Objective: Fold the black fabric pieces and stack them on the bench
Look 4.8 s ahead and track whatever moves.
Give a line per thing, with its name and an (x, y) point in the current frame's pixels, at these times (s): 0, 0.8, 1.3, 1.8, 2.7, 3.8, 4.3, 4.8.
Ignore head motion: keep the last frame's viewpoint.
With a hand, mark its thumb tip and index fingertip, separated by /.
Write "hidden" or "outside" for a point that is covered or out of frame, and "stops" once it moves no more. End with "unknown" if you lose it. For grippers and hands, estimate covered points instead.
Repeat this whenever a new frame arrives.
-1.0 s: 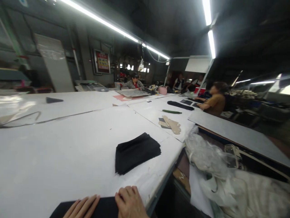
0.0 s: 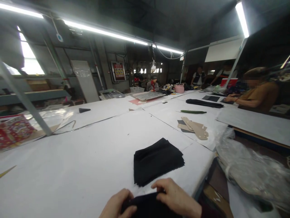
black fabric piece: (147, 207) (155, 163) (157, 157) (155, 161) (152, 162) stops
right hand: (162, 196)/(152, 189) (156, 147)/(152, 140) (151, 148)/(150, 143) (154, 150)/(155, 143) outside outside outside (120, 203)/(119, 202)

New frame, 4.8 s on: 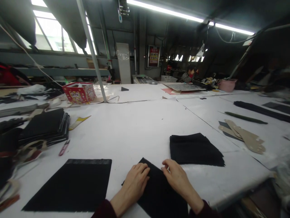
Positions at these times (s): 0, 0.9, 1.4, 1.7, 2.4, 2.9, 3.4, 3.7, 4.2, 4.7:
black fabric piece: (156, 191) (150, 186) (147, 183) (146, 184) (145, 184) (148, 188) (152, 194) (153, 196) (157, 197) (159, 197)
left hand: (146, 177)/(152, 170) (144, 171)/(147, 169) (143, 170)/(147, 162) (143, 169)/(146, 159) (143, 170)/(145, 160) (140, 169)/(146, 161) (142, 173)/(148, 162) (145, 174)/(151, 163) (149, 175)/(157, 166) (153, 179)/(163, 171)
right hand: (165, 167)/(163, 166) (151, 164)/(149, 156) (149, 166)/(145, 162) (148, 168)/(144, 162) (148, 168)/(144, 164) (150, 167)/(145, 163) (157, 169)/(151, 167) (159, 171)/(153, 169) (164, 175)/(159, 173) (171, 179)/(164, 178)

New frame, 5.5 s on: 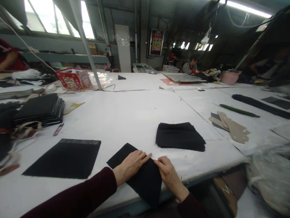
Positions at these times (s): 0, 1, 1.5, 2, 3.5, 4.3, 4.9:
black fabric piece: (140, 173) (139, 172) (139, 170) (162, 160) (170, 135) stops
left hand: (142, 161)/(152, 156) (147, 167)/(158, 161) (138, 155)/(141, 155) (154, 154)/(157, 151) (90, 151)/(90, 153) (83, 150)/(89, 150) (83, 150)/(87, 150)
right hand: (159, 164)/(153, 162) (176, 173)/(169, 168) (164, 174)/(158, 165) (177, 162)/(170, 154) (121, 147)/(121, 147) (94, 148)/(88, 149) (93, 150)/(86, 153)

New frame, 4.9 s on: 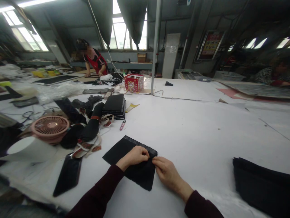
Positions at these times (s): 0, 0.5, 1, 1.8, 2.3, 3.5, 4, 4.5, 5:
black fabric piece: (130, 160) (135, 188) hidden outside outside (212, 195) (213, 194) (237, 217) outside
right hand: (157, 165)/(150, 164) (156, 164)/(151, 164) (183, 171)/(172, 172) (227, 205)/(222, 199) (197, 177)/(197, 178) (196, 183)/(190, 173) (197, 182)/(190, 174) (201, 184)/(194, 176) (213, 196)/(204, 187)

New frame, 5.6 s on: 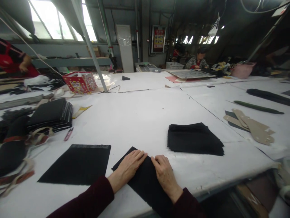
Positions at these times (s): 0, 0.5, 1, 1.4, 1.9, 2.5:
black fabric piece: (145, 180) (146, 180) (147, 180) (148, 180) (148, 178) (150, 174)
left hand: (140, 162)/(149, 156) (143, 163)/(152, 158) (148, 166)/(157, 161) (152, 169)/(160, 163) (154, 171)/(165, 165) (156, 174)/(170, 168)
right hand: (155, 163)/(151, 159) (157, 165)/(153, 161) (161, 168)/(158, 163) (164, 171)/(161, 165) (169, 174)/(165, 168) (174, 178)/(170, 172)

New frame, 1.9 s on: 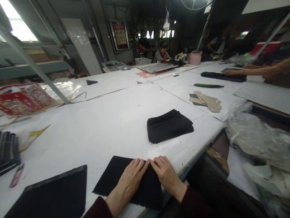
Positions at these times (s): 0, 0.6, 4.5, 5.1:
black fabric piece: (131, 182) (130, 180) (167, 127) (167, 127)
right hand: (154, 167)/(149, 162) (159, 168)/(154, 165) (91, 173)/(85, 172) (66, 211)/(69, 211)

